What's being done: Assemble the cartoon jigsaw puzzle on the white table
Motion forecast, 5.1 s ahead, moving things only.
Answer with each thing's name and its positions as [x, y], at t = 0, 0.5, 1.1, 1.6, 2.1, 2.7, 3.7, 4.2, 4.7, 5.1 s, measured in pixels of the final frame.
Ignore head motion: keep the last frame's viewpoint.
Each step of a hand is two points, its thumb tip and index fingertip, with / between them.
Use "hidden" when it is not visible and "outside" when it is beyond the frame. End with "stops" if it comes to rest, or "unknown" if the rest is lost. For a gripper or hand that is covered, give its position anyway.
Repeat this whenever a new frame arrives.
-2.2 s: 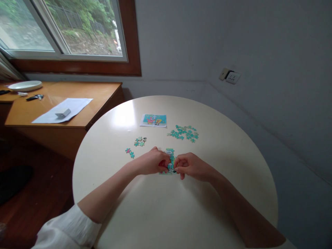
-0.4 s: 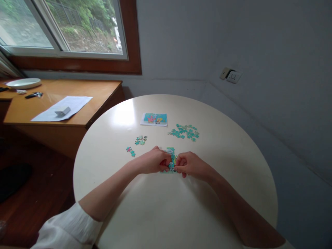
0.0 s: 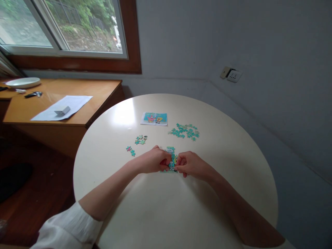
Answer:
pale green jigsaw piece: [140, 137] [140, 137] [140, 137] [140, 137] [140, 137] [140, 137] [140, 127] [141, 127] [140, 128] [137, 132]
left hand: [166, 168]/[165, 168] [167, 168]/[165, 168] [165, 168]/[176, 174] [144, 135]/[150, 135] [133, 130]/[135, 131] [142, 138]/[142, 137] [143, 128]/[142, 126] [145, 129]/[143, 126] [144, 130]/[142, 127] [140, 132]/[139, 130]
right hand: [176, 168]/[179, 168] [177, 154]/[184, 156] [184, 142]/[191, 146] [183, 143]/[190, 148] [184, 143]/[189, 146] [181, 145]/[189, 150] [179, 146]/[192, 152] [180, 147]/[194, 152] [189, 138]/[193, 151] [193, 137]/[197, 152]

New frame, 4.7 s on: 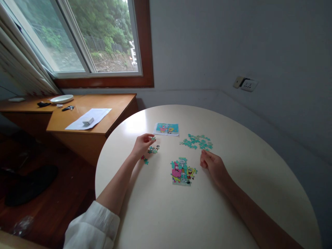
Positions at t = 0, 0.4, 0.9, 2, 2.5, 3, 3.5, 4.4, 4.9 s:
pale green jigsaw piece: [154, 138] [151, 141] [149, 144] stops
left hand: [157, 140]/[155, 137] [153, 142]/[152, 139] [151, 144]/[151, 142] [148, 141]/[149, 140] [148, 140]/[148, 140] [147, 139]/[148, 139] [145, 139]/[148, 138] [146, 143]/[151, 143] [147, 145]/[153, 147]
right hand: [201, 150]/[206, 163] [206, 148]/[210, 165] [197, 153]/[199, 157] [197, 153]/[203, 158] [200, 151]/[208, 159] [210, 147]/[216, 158] [216, 144]/[218, 158] [215, 144]/[216, 152] [215, 143]/[216, 151]

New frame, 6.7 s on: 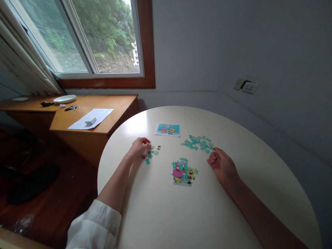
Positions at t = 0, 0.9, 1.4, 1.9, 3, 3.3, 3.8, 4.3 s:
green and turquoise jigsaw piece: [156, 152] [156, 151] [155, 150] [155, 141] [154, 134] [151, 132] stops
left hand: [150, 144]/[151, 144] [156, 154]/[157, 150] [155, 154]/[156, 150] [158, 142]/[157, 142] [155, 135]/[153, 133] [153, 134]/[149, 133] [150, 132]/[149, 131] [150, 130]/[150, 130]

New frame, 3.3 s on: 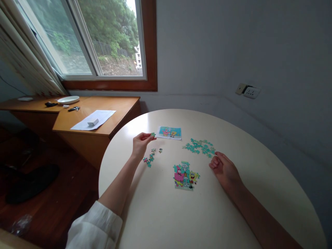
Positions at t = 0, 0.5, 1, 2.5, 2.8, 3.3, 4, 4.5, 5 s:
green and turquoise jigsaw piece: [154, 135] [152, 133] [154, 132] [153, 132] [152, 132] [152, 133] [151, 134] [155, 137] [159, 140]
left hand: [155, 136]/[151, 136] [153, 134]/[151, 134] [153, 133]/[152, 133] [151, 132]/[152, 135] [152, 131]/[152, 135] [153, 132]/[150, 139] [152, 134]/[150, 139] [156, 134]/[151, 141] [160, 136]/[155, 144]

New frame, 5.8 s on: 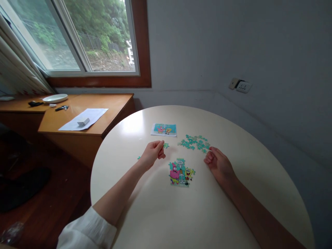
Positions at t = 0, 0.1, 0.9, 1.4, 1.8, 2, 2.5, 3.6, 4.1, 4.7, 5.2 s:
green and turquoise jigsaw piece: [166, 145] [167, 146] [175, 157] [176, 160] stops
left hand: [166, 139]/[159, 150] [167, 141]/[161, 151] [172, 155]/[169, 162] [173, 157]/[170, 164] [173, 157]/[171, 164] [172, 157]/[171, 164] [173, 158]/[170, 164] [173, 158]/[170, 164] [173, 159]/[170, 164] [172, 157]/[169, 163] [167, 146]/[161, 153]
right hand: [209, 147]/[210, 150] [209, 147]/[210, 150] [209, 146]/[210, 150] [209, 147]/[210, 150] [207, 146]/[208, 151] [205, 147]/[206, 151] [201, 149]/[201, 153] stops

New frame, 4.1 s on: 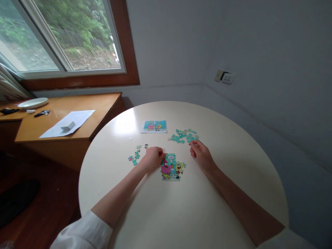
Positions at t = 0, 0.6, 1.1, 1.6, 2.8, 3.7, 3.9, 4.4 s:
left hand: [164, 154]/[161, 160] [163, 153]/[160, 159] [157, 143]/[152, 150] [143, 135]/[143, 142] [139, 135]/[139, 139] [147, 148]/[147, 144] stops

